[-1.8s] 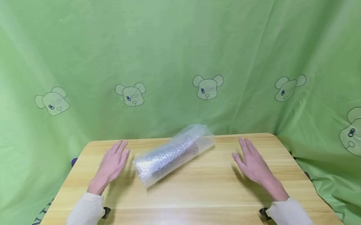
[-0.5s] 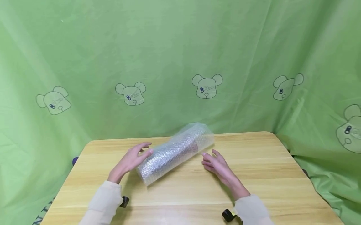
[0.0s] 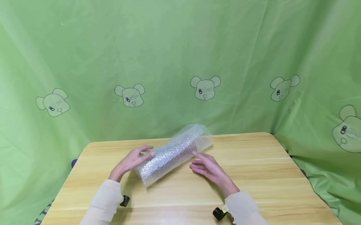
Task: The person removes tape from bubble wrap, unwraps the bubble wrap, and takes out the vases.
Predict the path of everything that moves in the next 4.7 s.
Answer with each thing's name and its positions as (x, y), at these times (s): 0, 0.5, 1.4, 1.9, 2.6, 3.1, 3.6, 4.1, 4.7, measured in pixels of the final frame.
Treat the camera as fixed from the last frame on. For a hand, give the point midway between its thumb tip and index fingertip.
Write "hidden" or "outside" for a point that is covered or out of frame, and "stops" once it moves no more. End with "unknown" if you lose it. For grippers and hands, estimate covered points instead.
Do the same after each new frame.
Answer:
clear bubble wrap sheet: (174, 155) (174, 155) (175, 156) (177, 158) (184, 161) (186, 164) (186, 165) (188, 166) (190, 165)
ribbed tinted glass vase: (170, 157) (170, 157) (171, 158) (175, 160) (183, 163) (185, 166) (186, 167) (188, 168) (191, 167)
left hand: (163, 150) (163, 151) (164, 153) (170, 159) (179, 164) (184, 169) (184, 171) (185, 169) (187, 167)
right hand: (206, 153) (199, 151) (196, 150) (198, 149) (200, 147) (199, 147) (200, 151) (202, 153) (204, 152)

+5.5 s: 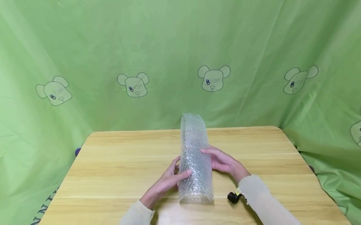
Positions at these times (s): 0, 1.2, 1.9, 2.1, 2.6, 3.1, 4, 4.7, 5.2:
clear bubble wrap sheet: (195, 159) (197, 160) (197, 160) (196, 161) (196, 161) (196, 161) (195, 160) (196, 159) (205, 157)
small piece of clear tape: hidden hidden hidden hidden hidden hidden hidden (201, 137) (228, 142)
right hand: (209, 146) (200, 139) (191, 147) (192, 148) (194, 146) (193, 147) (193, 143) (210, 139) (237, 142)

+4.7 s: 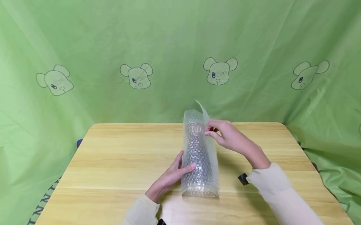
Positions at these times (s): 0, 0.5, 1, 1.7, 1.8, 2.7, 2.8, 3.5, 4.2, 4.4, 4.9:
clear bubble wrap sheet: (200, 154) (208, 152) (213, 154) (215, 157) stops
small piece of clear tape: (205, 132) (233, 137) (246, 142) (252, 154) (253, 155) hidden hidden hidden (254, 158) stops
right hand: (214, 135) (241, 138) (255, 142) (262, 153) (262, 154) (272, 136) (268, 134) (235, 155) (234, 163) stops

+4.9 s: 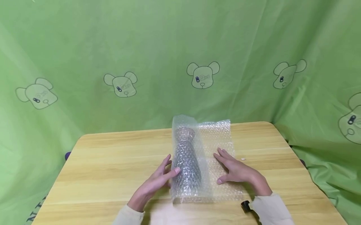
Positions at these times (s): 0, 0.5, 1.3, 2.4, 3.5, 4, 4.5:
clear bubble wrap sheet: (205, 161) (205, 161) (205, 161) (203, 161) (194, 161) (187, 161) (186, 162)
left hand: (183, 160) (197, 145) (210, 147) (201, 148) (167, 149) (148, 149) (142, 156)

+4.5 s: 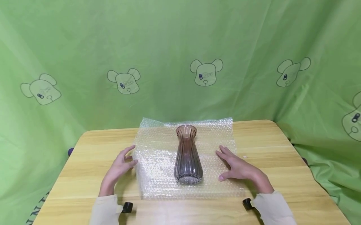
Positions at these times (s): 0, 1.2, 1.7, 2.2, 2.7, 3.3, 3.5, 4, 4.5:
ribbed tinted glass vase: (188, 155) (188, 155) (188, 155) (188, 155) (188, 155) (188, 156) (188, 155) (186, 155) (179, 139)
left hand: (145, 153) (171, 151) (170, 161) (170, 161) (185, 143) (201, 147) (200, 147) (197, 146) (187, 130)

